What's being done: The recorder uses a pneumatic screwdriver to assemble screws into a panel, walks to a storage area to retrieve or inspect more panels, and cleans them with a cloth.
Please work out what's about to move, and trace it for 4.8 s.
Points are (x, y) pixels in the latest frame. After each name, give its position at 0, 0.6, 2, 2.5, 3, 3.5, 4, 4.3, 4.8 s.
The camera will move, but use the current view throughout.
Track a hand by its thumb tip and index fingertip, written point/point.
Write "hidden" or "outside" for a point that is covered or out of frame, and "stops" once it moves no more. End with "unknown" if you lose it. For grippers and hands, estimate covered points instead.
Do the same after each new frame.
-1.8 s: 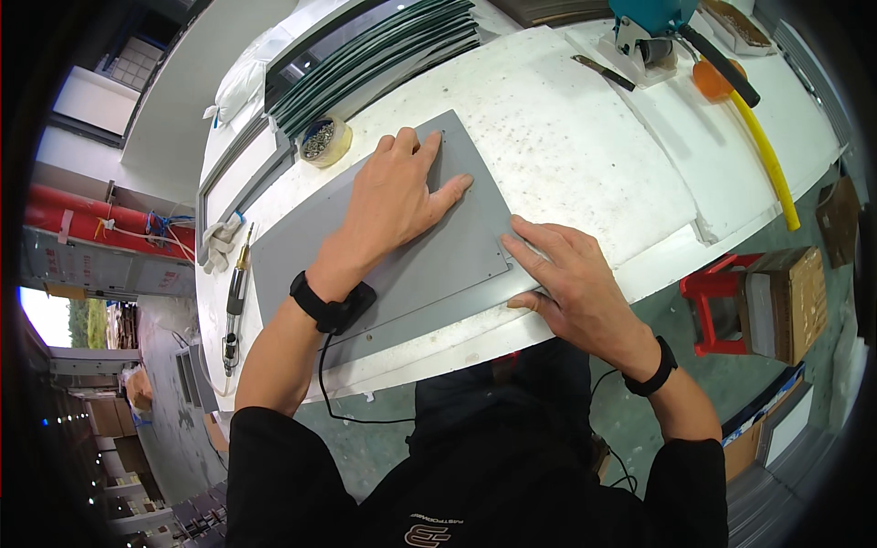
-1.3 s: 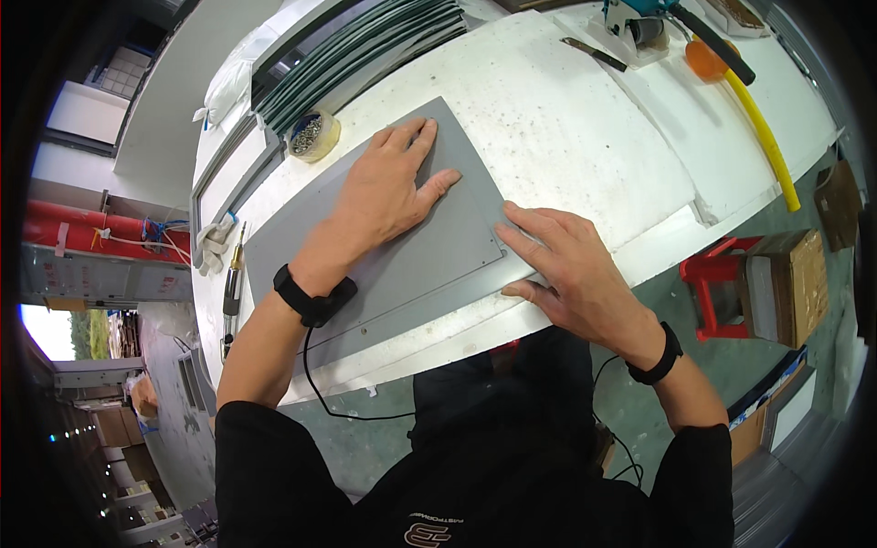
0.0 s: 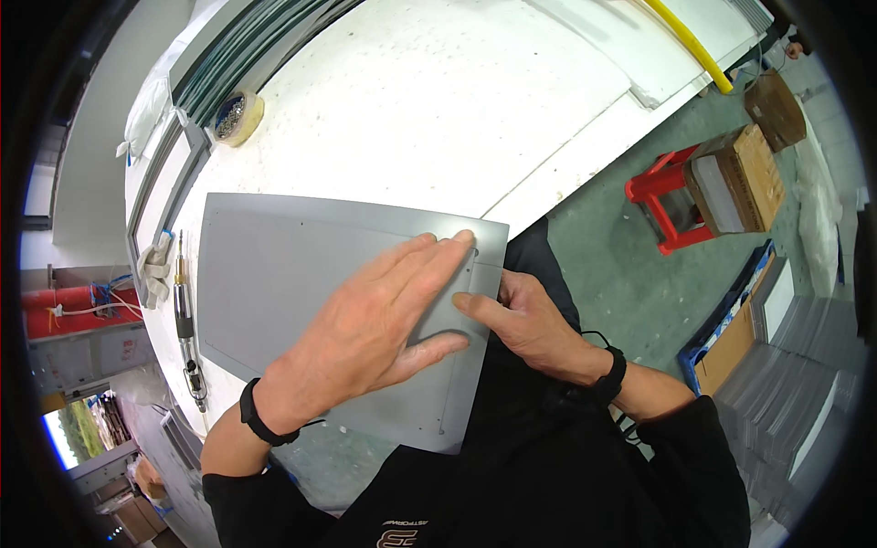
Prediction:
gray rectangular panel: (336, 299) (332, 305) (326, 225) (310, 211) (339, 187) (330, 200) (321, 209) (320, 209) (310, 228)
left hand: (451, 342)/(465, 242) (435, 305)/(472, 256) (432, 312)/(409, 277) (309, 334)/(268, 305) (285, 354)/(246, 329) (303, 377)/(263, 354) (297, 386)/(266, 365) (286, 385)/(269, 370) (292, 387)/(276, 380)
right hand: (460, 293)/(449, 297) (466, 270)/(452, 287) (487, 273)/(502, 274) (419, 284)/(377, 224) (406, 264)/(365, 201) (230, 267)/(211, 231) (242, 299)/(215, 249) (252, 311)/(219, 255) (234, 296)/(217, 248)

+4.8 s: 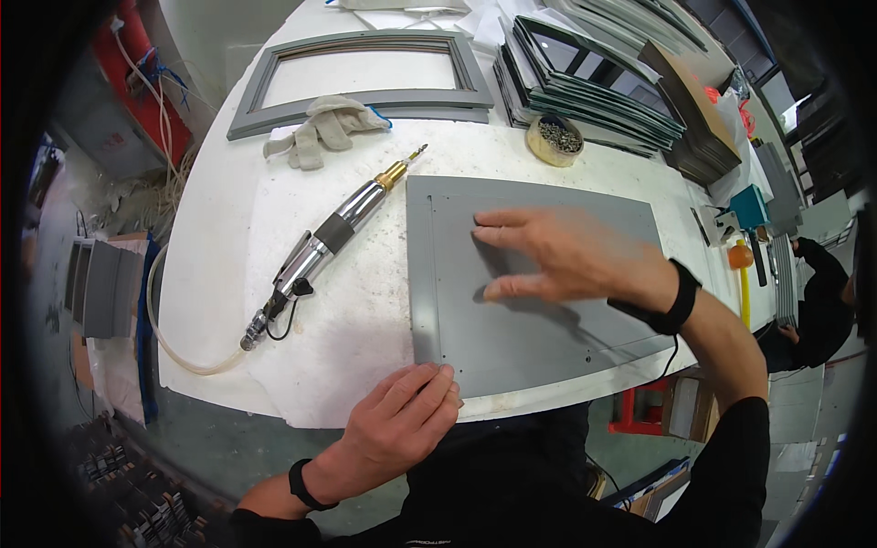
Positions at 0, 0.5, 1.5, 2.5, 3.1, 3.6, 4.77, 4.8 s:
gray rectangular panel: (548, 281) (549, 281) (544, 278) (543, 269) (551, 257) stops
white work glove: (326, 127) (323, 106) (486, 133) (356, 104) (369, 104) stops
pneumatic screwdriver: (329, 238) (329, 238) (329, 238) (329, 238) (301, 243) (712, 88) (744, 195) (746, 196)
left hand: (449, 404)/(452, 391) (446, 404)/(453, 391) (447, 400)/(455, 393) (446, 405)/(450, 400) (401, 403)/(398, 404) (528, 281)/(532, 257) (526, 132)/(525, 126) (531, 131)/(529, 124)
right hand: (488, 282)/(482, 216) (343, 113)/(356, 102) (499, 155)/(493, 145) (354, 139)/(333, 98) (311, 248)/(291, 233) (666, 67)/(657, 64) (721, 183)/(714, 184) (725, 184)/(719, 187)

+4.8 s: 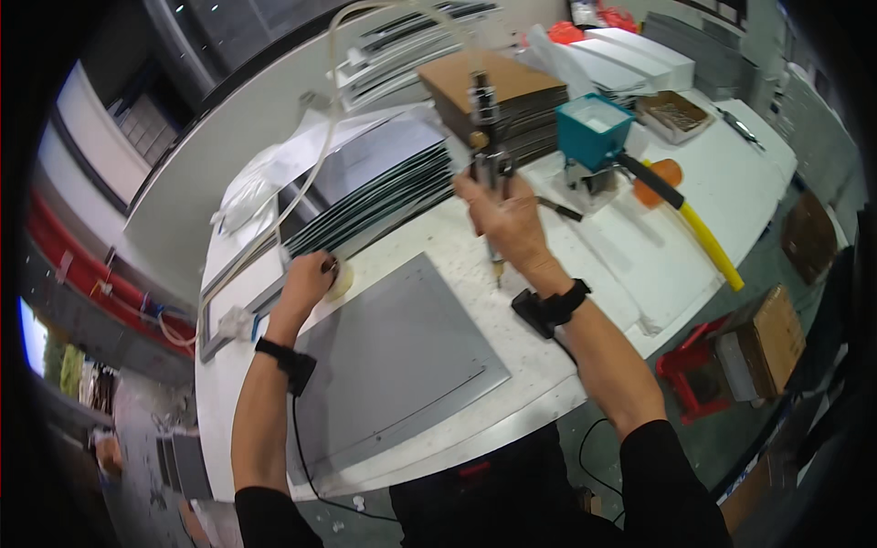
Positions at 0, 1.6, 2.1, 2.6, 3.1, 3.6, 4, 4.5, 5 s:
pneumatic screwdriver: (489, 164) (391, 295) (365, 312) (338, 331) (239, 478) (230, 465) (223, 474) (209, 479) (216, 464)
left hand: (327, 274)/(328, 268) (310, 370)/(309, 362) (298, 359)/(300, 351) (272, 384)/(275, 382) (295, 476)/(299, 471) (303, 479)/(305, 474) (301, 481)/(308, 473) (298, 468)/(295, 462) (305, 465)/(299, 456)
right hand: (447, 187)/(459, 189) (334, 238)/(338, 233) unknown

